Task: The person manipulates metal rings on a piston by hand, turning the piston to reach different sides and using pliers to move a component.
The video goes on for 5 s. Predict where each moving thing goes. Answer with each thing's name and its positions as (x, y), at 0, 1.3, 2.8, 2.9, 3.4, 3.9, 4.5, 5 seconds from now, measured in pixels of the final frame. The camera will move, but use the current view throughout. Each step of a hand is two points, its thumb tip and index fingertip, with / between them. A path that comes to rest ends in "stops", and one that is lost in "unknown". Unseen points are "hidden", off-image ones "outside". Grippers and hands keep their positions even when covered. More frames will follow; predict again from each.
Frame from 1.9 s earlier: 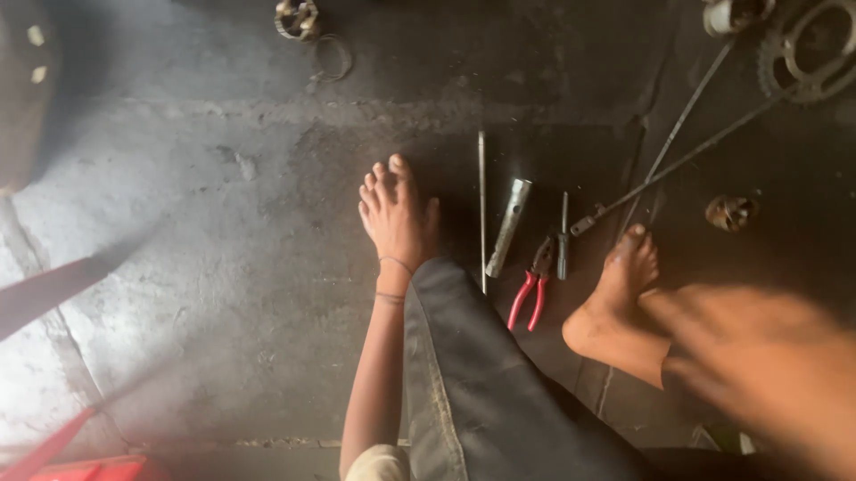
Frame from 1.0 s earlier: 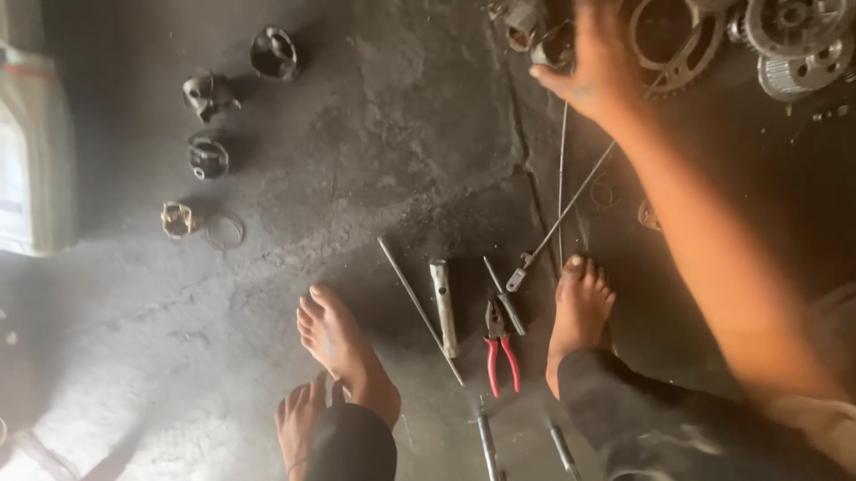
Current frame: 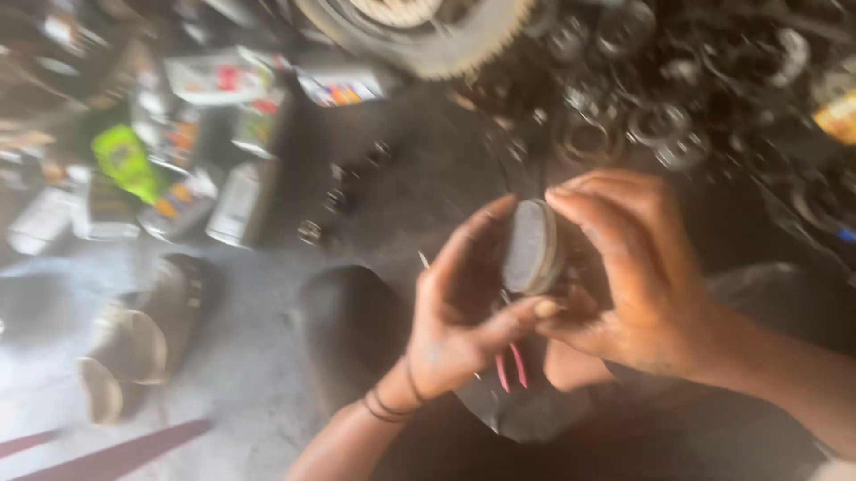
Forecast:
large grooved metal piston: (538, 249) (501, 276) (488, 262) (488, 263) (493, 274) (500, 274) (487, 244) (488, 233)
left hand: (541, 311)/(510, 201) (488, 310)/(490, 226) (476, 250)/(477, 228) (479, 251)/(475, 232) (497, 258)/(484, 258) (494, 255)/(491, 259) (485, 248)/(472, 230) (488, 247)/(472, 209)
right hand: (527, 315)/(555, 202) (553, 315)/(550, 258) (535, 318)/(552, 265) (528, 319)/(542, 267) (528, 327)/(520, 265) (528, 325)/(533, 261) (530, 270)/(534, 225) (537, 239)/(551, 202)

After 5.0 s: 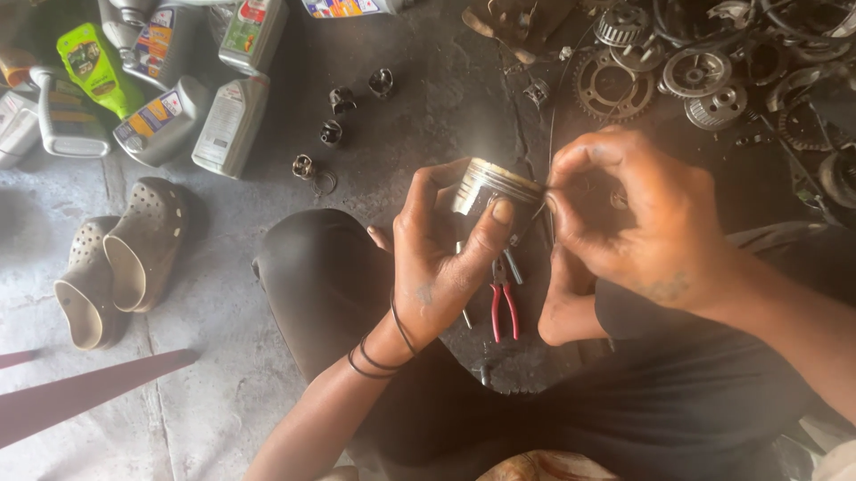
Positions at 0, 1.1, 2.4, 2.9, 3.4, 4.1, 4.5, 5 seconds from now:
large grooved metal piston: (499, 198) (514, 202) hidden hidden (659, 205) (561, 148) (561, 135) (536, 117)
left hand: (500, 210)/(481, 172) (527, 224)/(484, 165) (623, 240)/(635, 216) (646, 252)/(657, 244) (651, 195)/(660, 196) (529, 109)/(558, 138) (552, 133)/(551, 104) (557, 159)/(505, 73)
right hand: (551, 201)/(569, 159) (565, 200)/(599, 142) unknown

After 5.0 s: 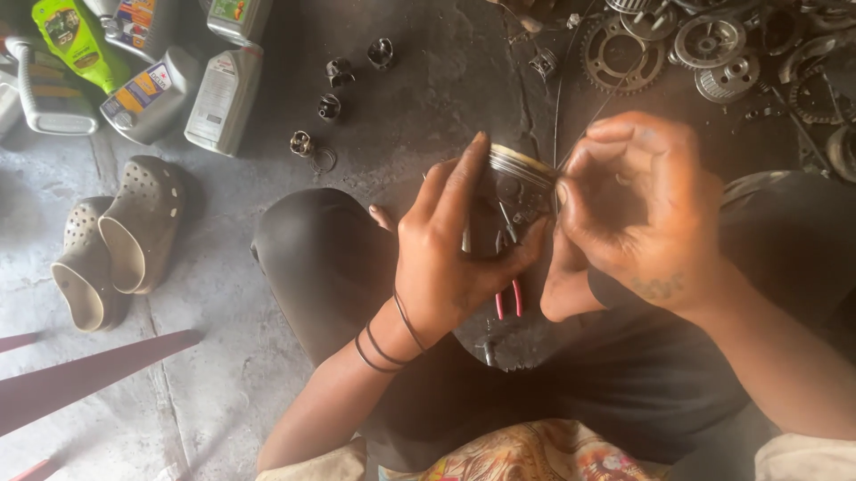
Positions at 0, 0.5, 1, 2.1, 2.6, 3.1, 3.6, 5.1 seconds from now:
large grooved metal piston: (515, 182) (493, 169) (512, 186) (521, 168) (514, 161) (466, 166) (476, 180) (510, 192)
left hand: (539, 226)/(479, 133) (509, 208)/(455, 129) (515, 226)/(478, 149) (521, 195)/(498, 152) (517, 188)/(481, 143) (478, 160)/(462, 151) (439, 131)/(488, 162) (504, 162)/(510, 184)
right hand: (563, 193)/(604, 132) (571, 178)/(592, 135) (547, 200)/(558, 140) (560, 170)/(562, 124) (535, 189)/(554, 125) (482, 204)/(490, 137) (528, 210)/(539, 153) (522, 94)/(524, 88)

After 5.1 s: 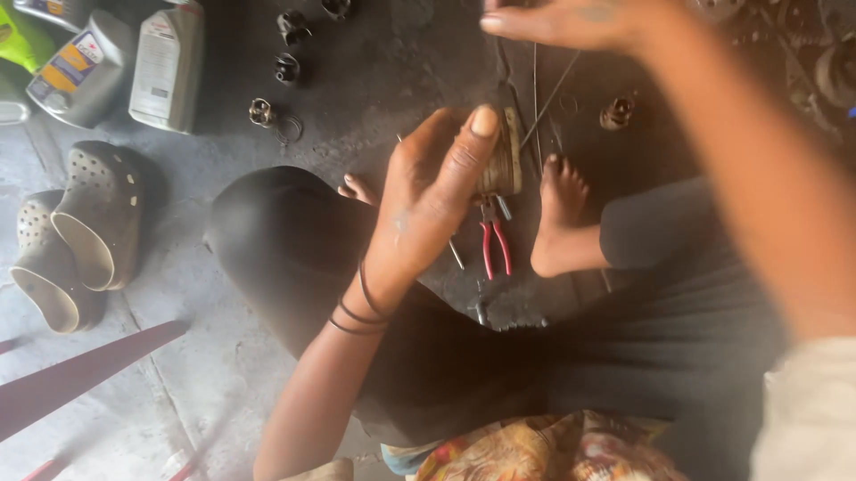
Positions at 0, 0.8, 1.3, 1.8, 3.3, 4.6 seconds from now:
large grooved metal piston: (495, 154) (498, 148) (467, 216) (481, 171) (503, 171) (437, 131)
left hand: (485, 120)/(494, 142) (515, 108)/(489, 117) (444, 123)/(458, 150) (453, 123)/(466, 144) (496, 164)/(503, 163) (390, 108)/(441, 119)
right hand: (497, 29)/(498, 20) (525, 196)/(515, 163) (489, 212)/(495, 158) (499, 208)/(507, 141) (530, 201)/(521, 137) (511, 191)/(524, 129)

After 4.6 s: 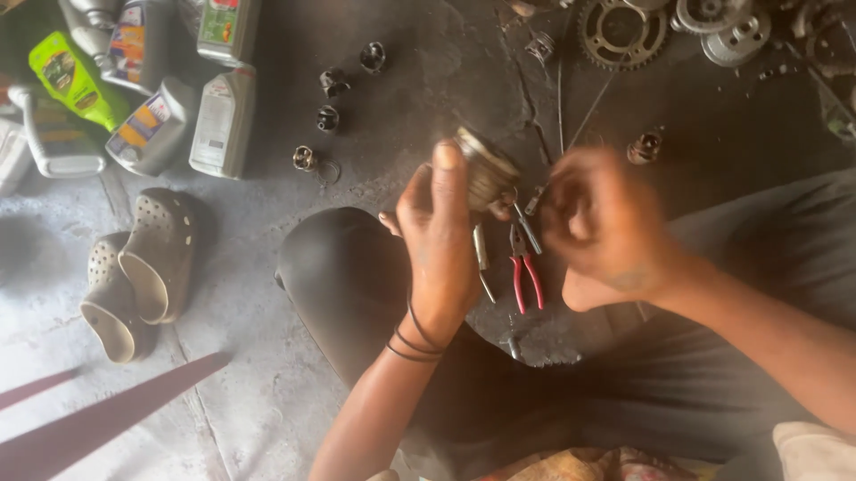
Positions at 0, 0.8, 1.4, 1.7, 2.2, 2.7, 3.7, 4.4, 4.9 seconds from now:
large grooved metal piston: (484, 171) (517, 180) (492, 174) (537, 182) (542, 182) (546, 181) (526, 162) (534, 206) (534, 211)
left hand: (448, 150)/(486, 162) (541, 194)/(501, 160) (515, 202)/(492, 161) (561, 220)/(515, 136) (561, 225)/(508, 130) (569, 219)/(514, 143) (550, 194)/(493, 130) (551, 247)/(528, 173) (548, 256)/(532, 180)
right hand: (545, 227)/(558, 172) (544, 196)/(574, 155) (640, 168)/(642, 135) (597, 204)/(589, 186) (594, 208)/(584, 141) (587, 207)/(565, 148) (569, 188)/(566, 133) (576, 222)/(548, 160) (559, 233)/(556, 168)

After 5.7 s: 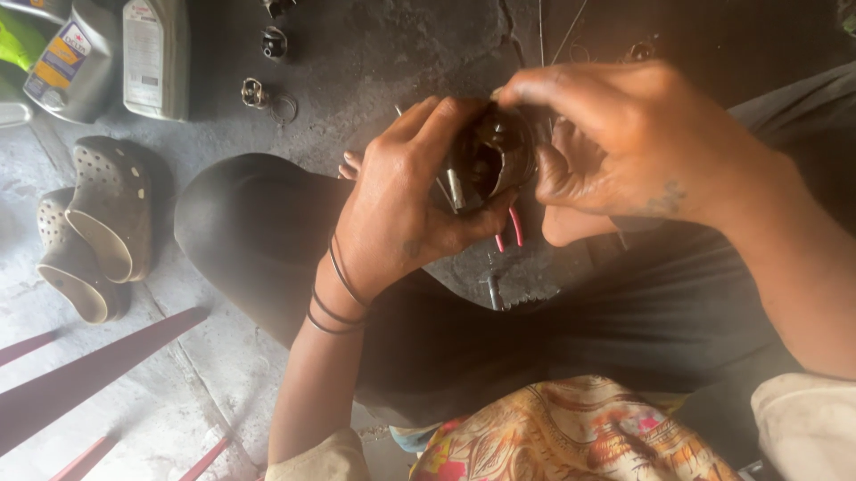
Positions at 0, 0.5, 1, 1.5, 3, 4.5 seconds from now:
large grooved metal piston: (495, 151) (493, 161) (496, 166) (499, 167) (495, 136) (468, 97)
left hand: (500, 206)/(486, 110) (503, 206)/(493, 118) (508, 209)/(504, 128) (512, 214)/(503, 135) (513, 184)/(463, 74) (453, 107)/(460, 90)
right hand: (542, 161)/(511, 99) (538, 166)/(516, 115) (538, 192)/(517, 112) (545, 173)/(518, 112) (552, 173)/(531, 112) (516, 123)/(542, 87)

